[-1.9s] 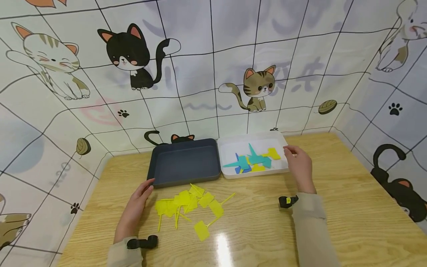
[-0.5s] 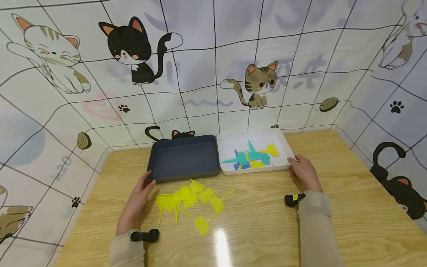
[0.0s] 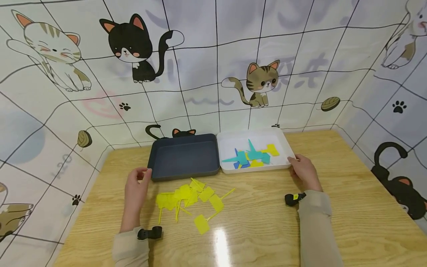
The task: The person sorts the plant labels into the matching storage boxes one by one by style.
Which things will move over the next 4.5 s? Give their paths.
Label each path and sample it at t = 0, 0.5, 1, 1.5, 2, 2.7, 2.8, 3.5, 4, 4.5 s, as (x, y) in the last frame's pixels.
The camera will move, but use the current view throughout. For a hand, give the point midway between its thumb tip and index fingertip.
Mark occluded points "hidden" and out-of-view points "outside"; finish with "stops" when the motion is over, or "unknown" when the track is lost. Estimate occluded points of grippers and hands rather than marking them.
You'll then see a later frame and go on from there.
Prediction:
yellow T-shaped plant label: (206, 194) (206, 194) (206, 194) (204, 199) (205, 193) (206, 194) (206, 194) (191, 169) (169, 162) (163, 164)
left hand: (154, 170) (194, 183) (199, 188) (195, 195) (195, 198) (196, 204) (197, 204) (187, 182) (171, 172) (167, 170)

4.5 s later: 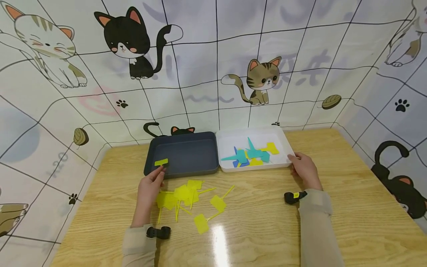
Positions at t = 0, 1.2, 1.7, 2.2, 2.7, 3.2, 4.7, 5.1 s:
yellow T-shaped plant label: (161, 162) (177, 165) stops
left hand: (165, 169) (173, 174) (175, 175) (175, 175) (174, 175) (172, 171) (190, 191) (190, 188)

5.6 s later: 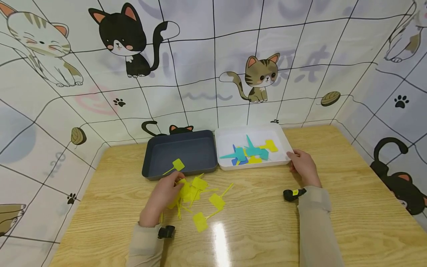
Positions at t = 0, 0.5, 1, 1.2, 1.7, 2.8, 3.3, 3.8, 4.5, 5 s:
yellow T-shaped plant label: (185, 188) (181, 177) (181, 169) (181, 168) (181, 167) (187, 166) stops
yellow T-shaped plant label: hidden hidden hidden hidden hidden (184, 193) (184, 193) (184, 193) (183, 191) (181, 183)
left hand: (187, 181) (179, 175) (179, 170) (180, 169) (183, 173) (185, 175) (184, 170) (188, 186) (187, 193) (186, 184)

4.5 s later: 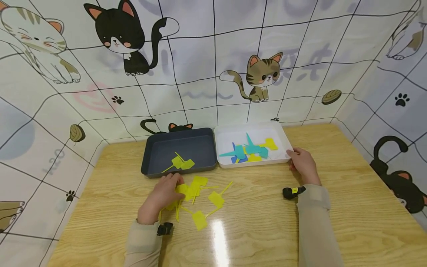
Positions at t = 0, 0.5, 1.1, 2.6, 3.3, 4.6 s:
yellow T-shaped plant label: (182, 189) (180, 182) (182, 174) (163, 164) (165, 165) (170, 163)
left hand: (186, 191) (186, 182) (182, 172) (170, 169) (171, 169) (183, 172)

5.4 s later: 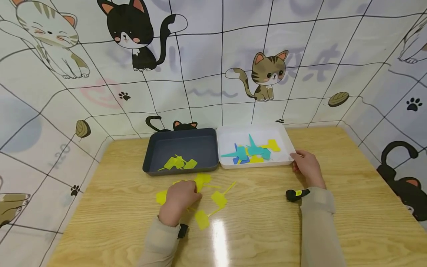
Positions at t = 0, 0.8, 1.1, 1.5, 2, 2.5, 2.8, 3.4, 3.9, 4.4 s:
yellow T-shaped plant label: (204, 179) (215, 180) (216, 174) (210, 161) (206, 155) (208, 161) (205, 162) (210, 162) stops
left hand: (200, 197) (202, 188) (203, 178) (196, 164) (194, 161) (195, 163) (195, 164) (200, 168) (202, 167) (209, 174)

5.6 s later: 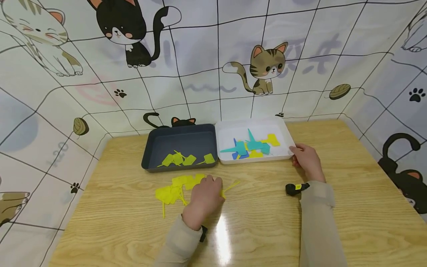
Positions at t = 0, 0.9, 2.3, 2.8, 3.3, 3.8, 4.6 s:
yellow T-shaped plant label: (222, 194) (208, 175) (194, 157) (198, 160) (199, 159) (194, 154) (194, 156)
left hand: (222, 194) (211, 175) (193, 157) (198, 159) (201, 160) stops

